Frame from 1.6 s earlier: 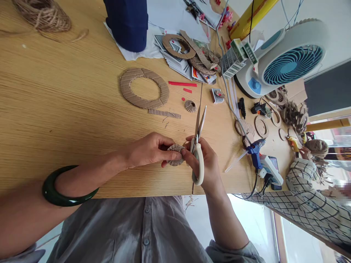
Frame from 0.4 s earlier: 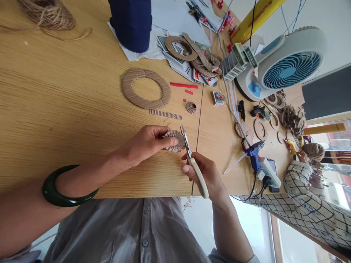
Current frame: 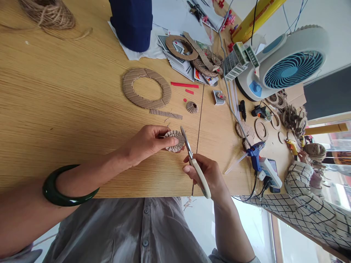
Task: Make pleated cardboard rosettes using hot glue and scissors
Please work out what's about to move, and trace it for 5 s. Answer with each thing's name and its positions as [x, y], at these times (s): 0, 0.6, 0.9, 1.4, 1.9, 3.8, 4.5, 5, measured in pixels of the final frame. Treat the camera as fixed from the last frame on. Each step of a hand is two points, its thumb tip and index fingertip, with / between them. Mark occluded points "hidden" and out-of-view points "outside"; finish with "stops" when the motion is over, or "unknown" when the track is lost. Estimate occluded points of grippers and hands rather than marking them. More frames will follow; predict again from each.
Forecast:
white-handled scissors: [193, 160] [220, 139] [222, 142] stops
cardboard rosette with red center: [174, 141] [176, 134] [177, 132] [176, 130] [203, 114] [224, 110] stops
plain pleated cardboard rosette: [191, 107] [191, 107] [191, 107] [191, 107] [191, 107] [191, 107] [194, 105] [179, 122]
left hand: [181, 141]/[181, 143] [178, 131]/[178, 136] [178, 130]/[177, 136] [179, 128]/[178, 133] [177, 128]/[176, 135] [181, 138]/[177, 146] [152, 97]/[160, 107] [172, 111]/[172, 113]
right hand: [179, 168]/[185, 165] [221, 145]/[224, 136] [197, 133]/[193, 137] [177, 128]/[179, 133] [205, 111]/[204, 118] [229, 104]/[232, 102] [194, 105]/[190, 101] [177, 122]/[174, 107]

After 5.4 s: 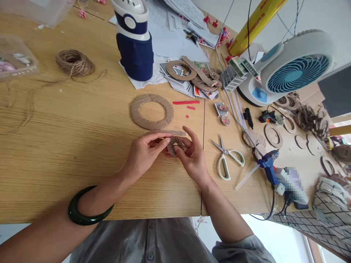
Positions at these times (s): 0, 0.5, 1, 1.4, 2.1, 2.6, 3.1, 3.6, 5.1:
plain pleated cardboard rosette: [176, 146] [174, 150] [172, 144] [171, 145] [162, 141] [152, 155] [155, 155] [151, 152] [151, 152]
narrow corrugated cardboard strip: [171, 133] [171, 133] [171, 133] [171, 133] [171, 133] [168, 141] [180, 138] [172, 154] [131, 134]
left hand: [172, 138]/[173, 136] [174, 143]/[174, 144] [173, 138]/[171, 144] [174, 142]/[173, 147] [169, 136]/[167, 135] [163, 155]/[160, 152] [159, 151]/[157, 153] [169, 147]/[173, 139] [140, 139]/[141, 138]
right hand: [173, 146]/[183, 128] [170, 150]/[185, 122] [174, 145]/[177, 148] [174, 145]/[175, 149] [197, 134]/[192, 129] [185, 141]/[183, 136] [188, 144]/[187, 146] [181, 149]/[182, 150] [227, 231]/[219, 221]

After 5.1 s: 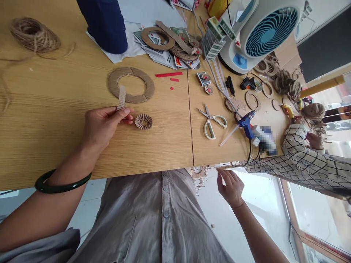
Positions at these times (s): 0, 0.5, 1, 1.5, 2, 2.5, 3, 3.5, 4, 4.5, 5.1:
narrow corrugated cardboard strip: [121, 99] [122, 99] [124, 101] [114, 91] [115, 84] [125, 93] [125, 93] [126, 96] [115, 85] [121, 84] [108, 84]
left hand: [131, 110]/[132, 109] [130, 110]/[133, 110] [132, 111]/[134, 110] [126, 104]/[129, 106] [128, 101]/[134, 100] [135, 102]/[140, 99] [134, 105]/[139, 104] [134, 106]/[139, 107] [130, 104]/[138, 102] [136, 115]/[146, 106] [124, 102]/[133, 109]
right hand: [217, 175]/[210, 170] [215, 175]/[213, 182] [206, 173]/[205, 171] [220, 175]/[216, 176] [178, 121]/[175, 111] [157, 111]/[159, 94] [198, 182]/[189, 171] [228, 177]/[224, 172] [186, 162]/[187, 144] [159, 122]/[165, 104] [171, 100]/[170, 91]

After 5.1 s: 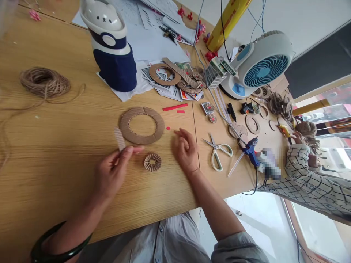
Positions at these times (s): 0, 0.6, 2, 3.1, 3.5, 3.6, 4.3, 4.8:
narrow corrugated cardboard strip: [120, 140] [125, 141] [175, 147] [176, 136] [172, 137] [170, 137] [174, 143] [174, 144]
left hand: [132, 148]/[140, 149] [136, 147]/[140, 150] [161, 168]/[161, 159] [167, 137]/[166, 141] [167, 139]/[166, 143] [167, 139]/[167, 143] [167, 145]/[168, 144] [166, 146]/[168, 145]
right hand: [179, 138]/[177, 129] [173, 144]/[166, 143] [173, 141]/[171, 145] [180, 136]/[177, 133] [177, 137]/[174, 130] [168, 141]/[166, 136] [168, 144]/[169, 144] [168, 144]/[169, 145]

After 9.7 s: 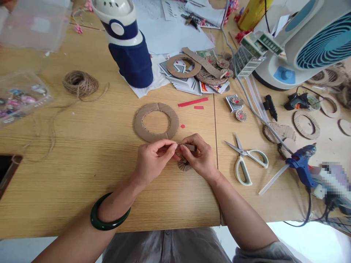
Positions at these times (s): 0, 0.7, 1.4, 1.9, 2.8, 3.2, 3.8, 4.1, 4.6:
narrow corrugated cardboard strip: [188, 147] [188, 149] [188, 147] [186, 145] [188, 146] [188, 146] [180, 145] stops

